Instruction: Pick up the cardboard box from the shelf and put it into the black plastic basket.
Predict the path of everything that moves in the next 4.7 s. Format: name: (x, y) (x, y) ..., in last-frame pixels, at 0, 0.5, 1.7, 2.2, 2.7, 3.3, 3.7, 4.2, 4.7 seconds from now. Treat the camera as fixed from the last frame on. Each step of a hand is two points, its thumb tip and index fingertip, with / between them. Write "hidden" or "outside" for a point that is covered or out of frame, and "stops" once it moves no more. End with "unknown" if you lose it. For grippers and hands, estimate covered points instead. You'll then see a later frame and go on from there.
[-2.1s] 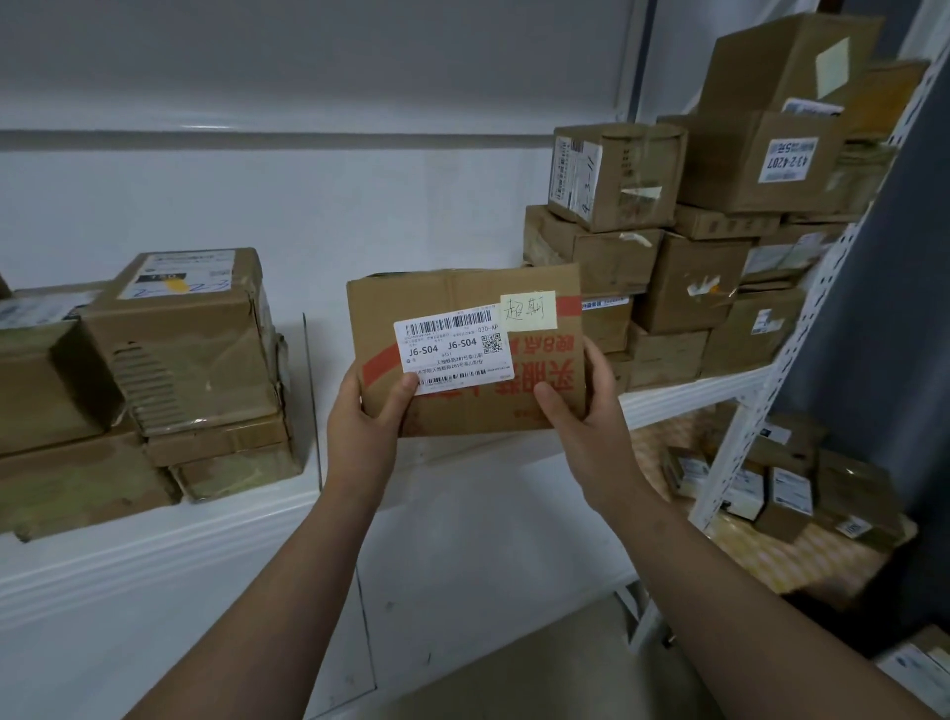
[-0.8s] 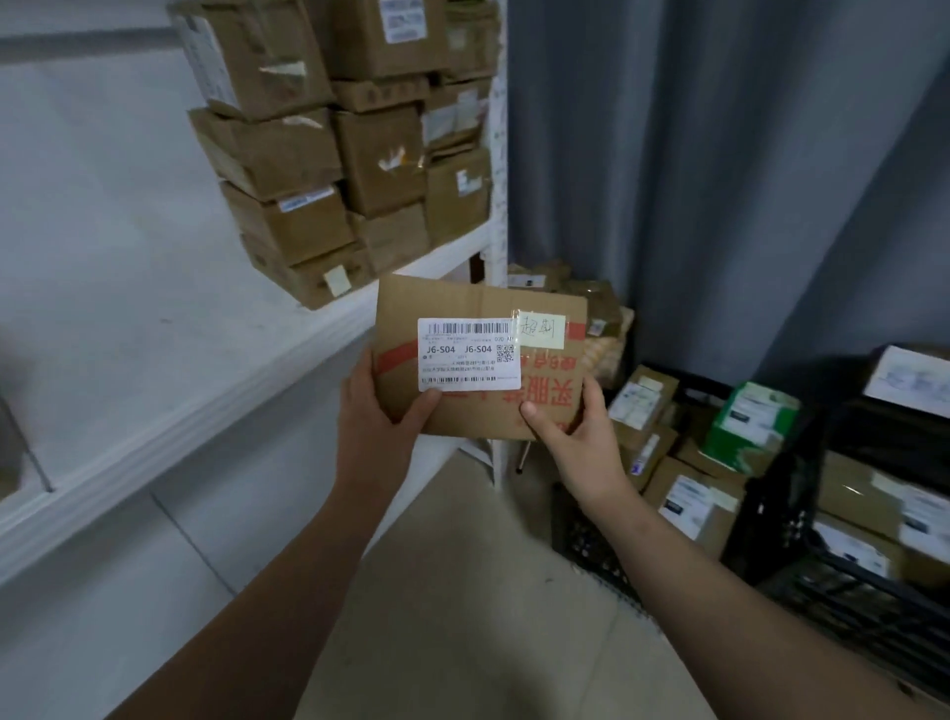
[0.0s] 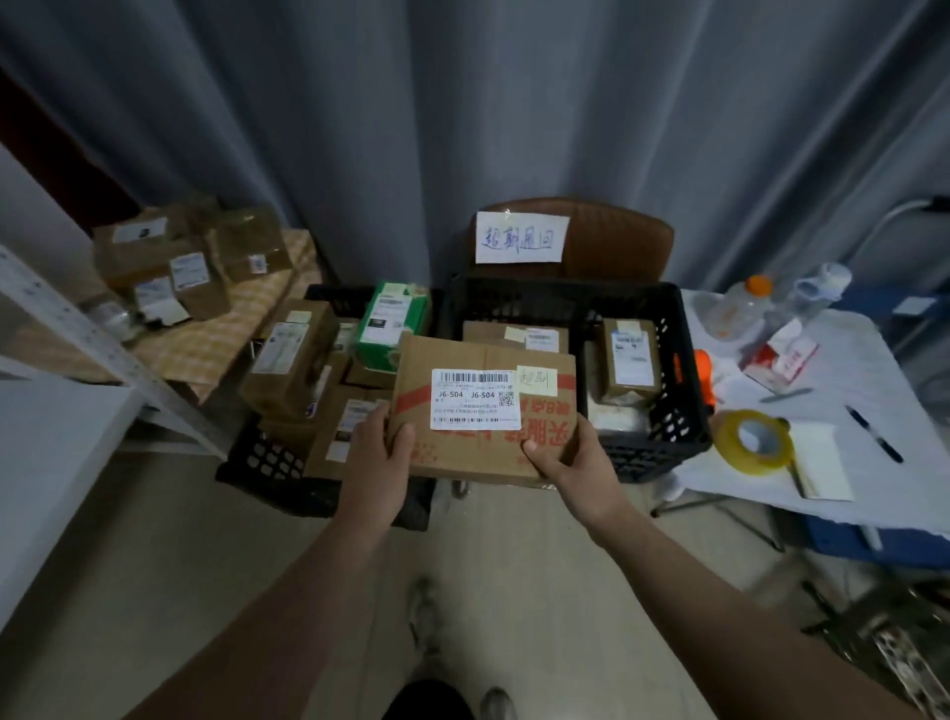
flat cardboard box with red print: (482, 410) (531, 313) (521, 305) (524, 285) hidden hidden hidden hidden hidden
left hand: (408, 419)/(402, 407) (495, 346)/(482, 309) (497, 329)/(488, 309) (346, 209)/(307, 181) outside unknown
right hand: (525, 446)/(554, 412) (554, 347)/(591, 317) (543, 326)/(538, 308) (391, 199)/(377, 177) outside unknown

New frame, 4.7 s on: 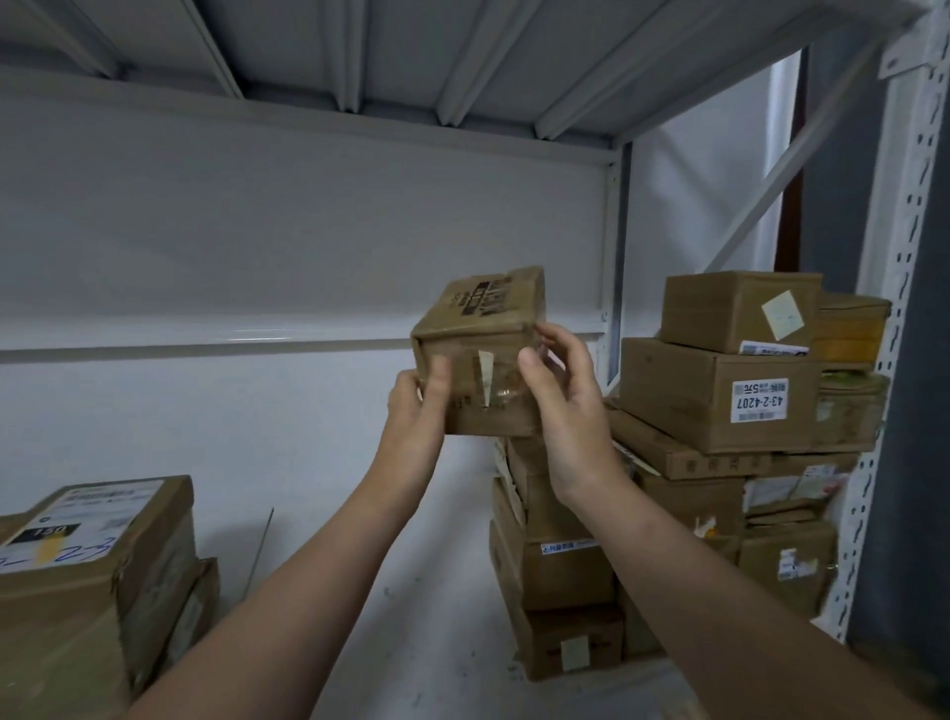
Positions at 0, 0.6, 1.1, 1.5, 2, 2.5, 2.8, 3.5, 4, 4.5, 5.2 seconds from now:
taped cardboard box marked 4-3-11: (482, 350) (479, 345) (440, 361) (446, 377) (398, 400) (285, 594) (236, 656) (210, 666) stops
cardboard box with 032 label marked 2-65: (531, 490) (531, 490) (531, 490) (531, 490) (531, 490) (531, 490) (531, 490) (531, 490) (531, 490) (558, 462) (451, 441)
left hand: (442, 335)/(461, 358) (417, 367)/(443, 363) (451, 391)/(418, 371) (423, 410)/(399, 356) (360, 413)/(367, 384) (273, 663)/(269, 599) (209, 704)/(230, 654) (265, 677)/(284, 621) (494, 570)/(497, 520) (557, 523)/(564, 445) (406, 463)/(358, 426)
right hand: (515, 347)/(524, 321) (481, 386)/(528, 322) (473, 438)/(462, 385) (483, 419)/(498, 354) (433, 437)/(468, 368) (308, 654)/(322, 573) (294, 678)/(295, 630) (368, 620)/(362, 585) (597, 564)/(591, 531) (624, 551)/(623, 487) (512, 484)/(526, 420)

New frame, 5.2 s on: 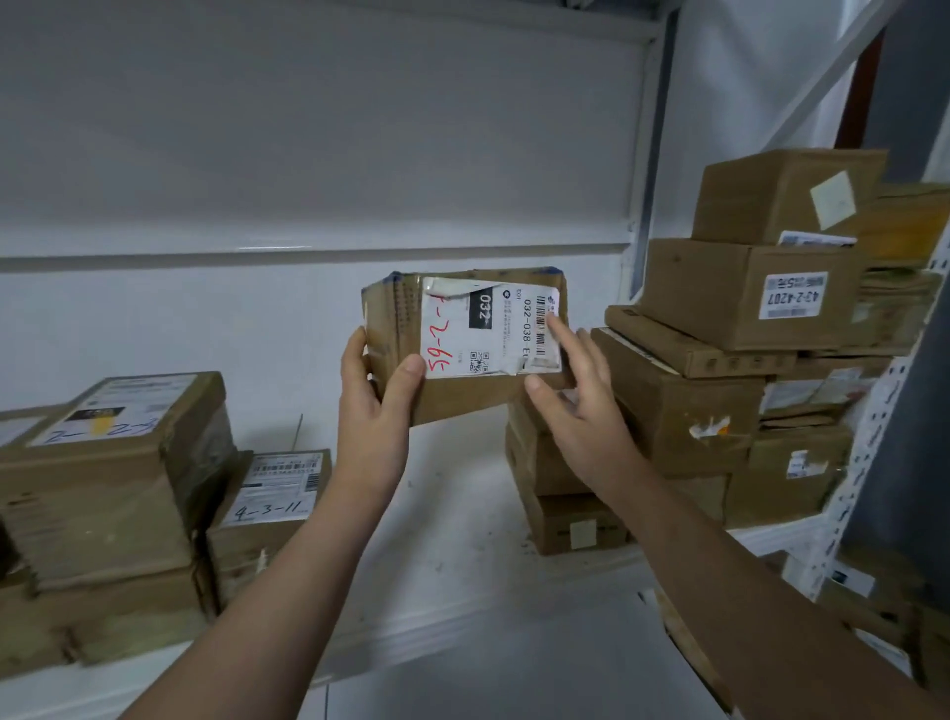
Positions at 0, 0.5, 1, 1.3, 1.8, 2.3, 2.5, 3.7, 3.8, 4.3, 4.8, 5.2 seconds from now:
cardboard box with 032 label marked 2-65: (468, 341) (498, 344) (459, 376) (444, 377) (380, 370) (278, 399) (276, 416) (254, 466) stops
small cardboard box marked 2-1-5: (546, 457) (546, 457) (546, 457) (546, 457) (546, 457) (546, 457) (546, 457) (568, 435) (571, 437) (563, 422) (579, 419) (579, 442)
left hand: (423, 354)/(375, 320) (461, 422)/(378, 350) (393, 428)/(398, 399) (379, 435)/(380, 403) (368, 473)/(342, 390) (228, 458)/(231, 409) (225, 467)/(223, 419) (581, 467)/(563, 397) (572, 462)/(561, 404) (547, 448)/(538, 424) (521, 431)/(520, 405) (506, 470)/(512, 431)
right hand: (528, 376)/(544, 312) (473, 371)/(523, 336) (476, 403)/(518, 347) (462, 406)/(503, 349) (393, 434)/(424, 357) (297, 454)/(296, 395) (298, 458)/(296, 404) (601, 481)/(608, 438) (598, 481)/(609, 431) (591, 437)/(593, 418) (622, 454)/(626, 411) (626, 476)/(622, 416)

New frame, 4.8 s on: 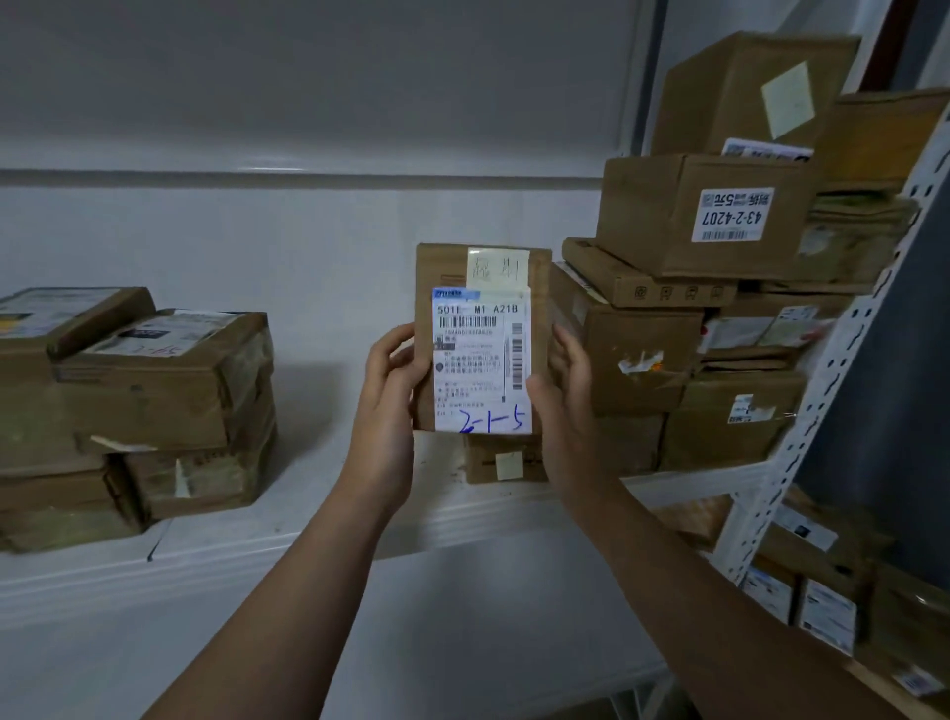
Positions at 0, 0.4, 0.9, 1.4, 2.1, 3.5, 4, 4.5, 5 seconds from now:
small cardboard box marked 2-1-5: (482, 340) (472, 356) (485, 433) outside hidden hidden hidden hidden hidden
left hand: (424, 351)/(428, 325) (399, 387)/(404, 347) (393, 460)/(409, 420) outside unknown
right hand: (525, 378)/(535, 334) (517, 398)/(515, 335) (515, 500)/(521, 419) outside unknown

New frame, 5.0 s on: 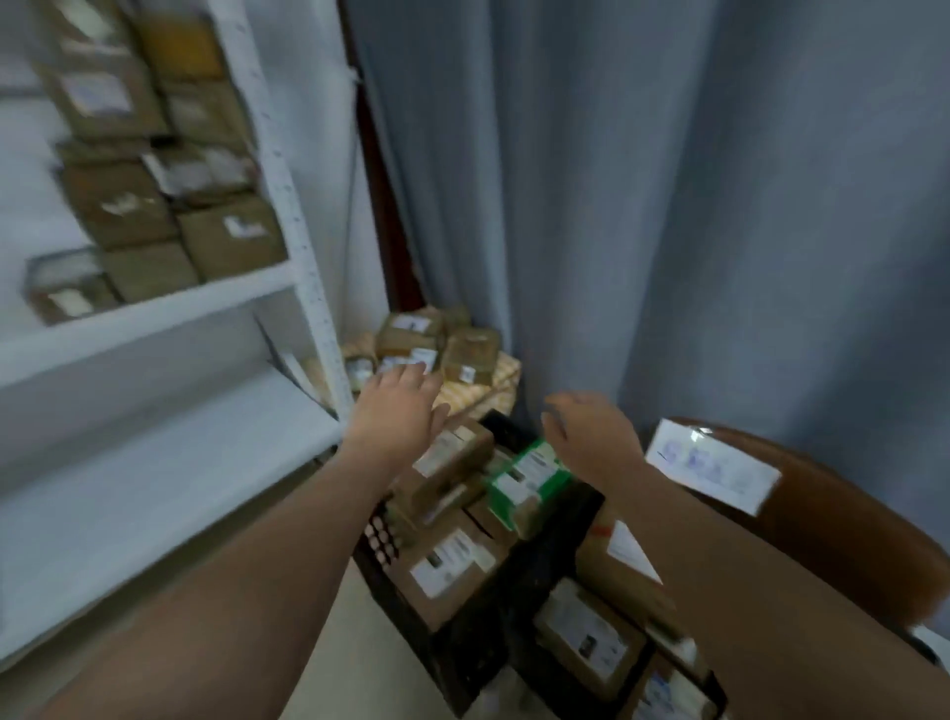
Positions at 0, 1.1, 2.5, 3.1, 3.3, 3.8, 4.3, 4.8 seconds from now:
slim cardboard box marked 4-1-6: (68, 286) (68, 286) outside outside outside outside outside outside
left hand: (448, 398)/(439, 367) (37, 296)/(23, 267) outside outside outside outside outside outside
right hand: (548, 408)/(552, 409) (103, 279)/(107, 260) outside outside outside outside outside (62, 134)/(52, 112)

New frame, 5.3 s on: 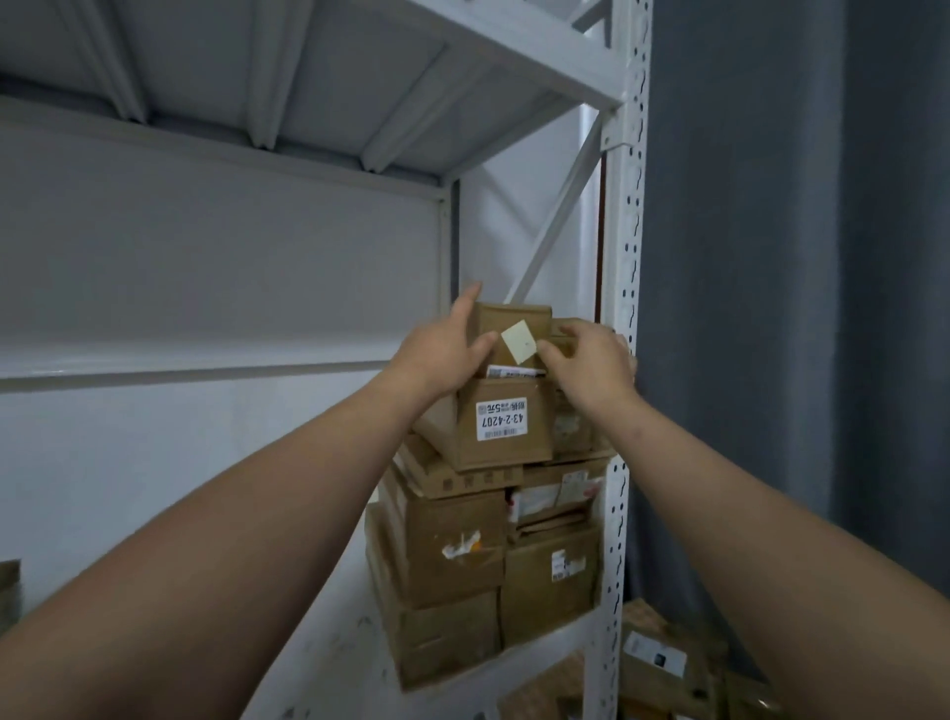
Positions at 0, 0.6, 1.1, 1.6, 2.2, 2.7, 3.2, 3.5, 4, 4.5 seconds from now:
small cardboard box with diamond sticker: (508, 340) (428, 258) (380, 283) (303, 273) (83, 389) outside outside outside outside outside
left hand: (495, 329)/(477, 275) (463, 279)/(397, 267) (310, 304)/(327, 303) (275, 314)/(250, 267) (73, 457)/(9, 366) outside outside outside (79, 624)/(71, 560) (425, 505)/(415, 449)
right hand: (542, 336)/(559, 317) (476, 322)/(466, 291) (370, 300)/(439, 242) (341, 296)/(361, 245) (156, 397)/(201, 344) outside/(28, 555) outside/(56, 659) outside/(73, 641) (160, 593)/(179, 549) (499, 471)/(500, 442)

